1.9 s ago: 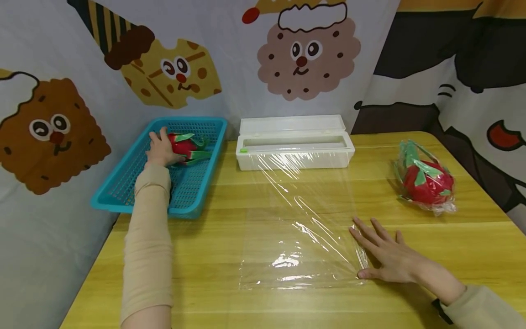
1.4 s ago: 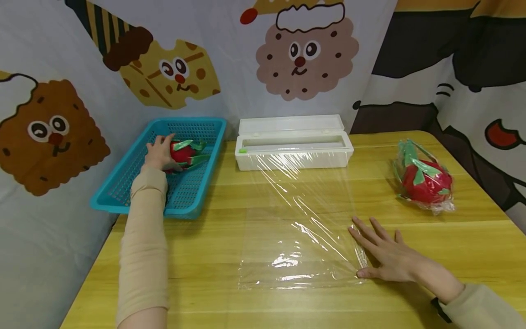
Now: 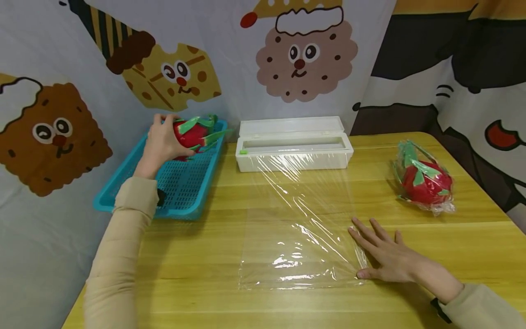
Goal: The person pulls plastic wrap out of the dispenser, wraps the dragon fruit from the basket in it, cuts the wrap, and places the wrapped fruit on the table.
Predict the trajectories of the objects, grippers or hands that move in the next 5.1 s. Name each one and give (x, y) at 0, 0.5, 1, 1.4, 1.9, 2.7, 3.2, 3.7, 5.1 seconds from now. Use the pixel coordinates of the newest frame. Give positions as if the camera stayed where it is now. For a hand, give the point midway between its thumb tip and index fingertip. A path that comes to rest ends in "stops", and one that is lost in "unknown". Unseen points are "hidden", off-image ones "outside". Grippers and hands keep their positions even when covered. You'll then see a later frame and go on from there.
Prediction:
red dragon fruit with green leaves: (192, 136) (239, 145) (279, 172) (300, 196) (303, 206) (296, 204) stops
clear plastic wrap sheet: (300, 225) (300, 225) (300, 225) (300, 225) (300, 225) (300, 225) (300, 229) (300, 227) (298, 196)
left hand: (186, 132) (236, 143) (277, 171) (297, 193) (303, 205) (287, 212) (258, 268) (252, 279) (253, 201)

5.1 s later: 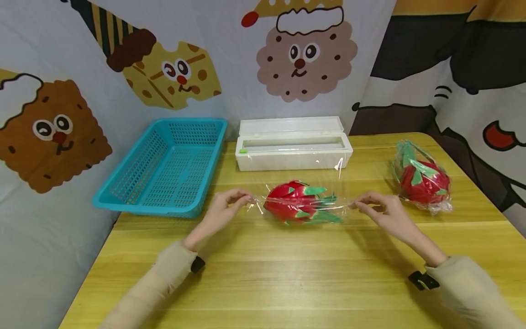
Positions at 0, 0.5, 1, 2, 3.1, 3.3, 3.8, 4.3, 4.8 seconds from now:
red dragon fruit with green leaves: (295, 202) (295, 202) (295, 202) (300, 189) (303, 178) (302, 180) stops
clear plastic wrap sheet: (298, 195) (299, 191) (299, 191) (298, 181) (299, 173) (299, 174) stops
left hand: (253, 199) (265, 185) (273, 188) (290, 188) (292, 174) (289, 174) (251, 149) stops
right hand: (357, 206) (347, 194) (340, 195) (326, 200) (330, 187) (329, 185) (328, 189) (323, 174) (271, 160)

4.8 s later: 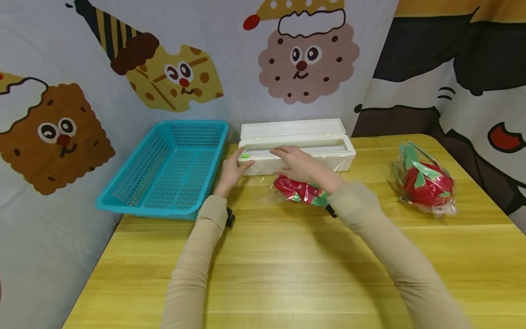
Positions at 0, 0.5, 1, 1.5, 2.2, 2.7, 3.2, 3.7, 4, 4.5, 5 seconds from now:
small green slide cutter: (245, 155) (245, 155) (245, 154) (248, 154) (295, 152) (295, 152) (304, 151) (324, 151) (327, 151) (328, 152) (344, 152)
right hand: (273, 162) (247, 165) (241, 164) (248, 162) (293, 156) (298, 157) (303, 156) (329, 156) (333, 153) (332, 157) (343, 156)

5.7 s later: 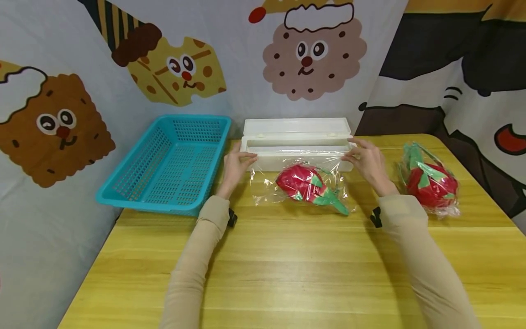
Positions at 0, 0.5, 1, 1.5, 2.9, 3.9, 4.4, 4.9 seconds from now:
red dragon fruit with green leaves: (305, 185) (305, 185) (304, 188) (303, 187) (302, 195) (303, 194) (301, 195) (299, 187)
clear plastic wrap sheet: (302, 180) (303, 184) (306, 189) (305, 187) (302, 195) (303, 194) (302, 195) (300, 187)
left hand: (257, 156) (258, 167) (271, 190) (277, 190) (276, 182) (277, 188) (276, 185) (282, 187)
right hand: (348, 157) (353, 174) (347, 191) (341, 188) (337, 196) (329, 198) (327, 190) (330, 180)

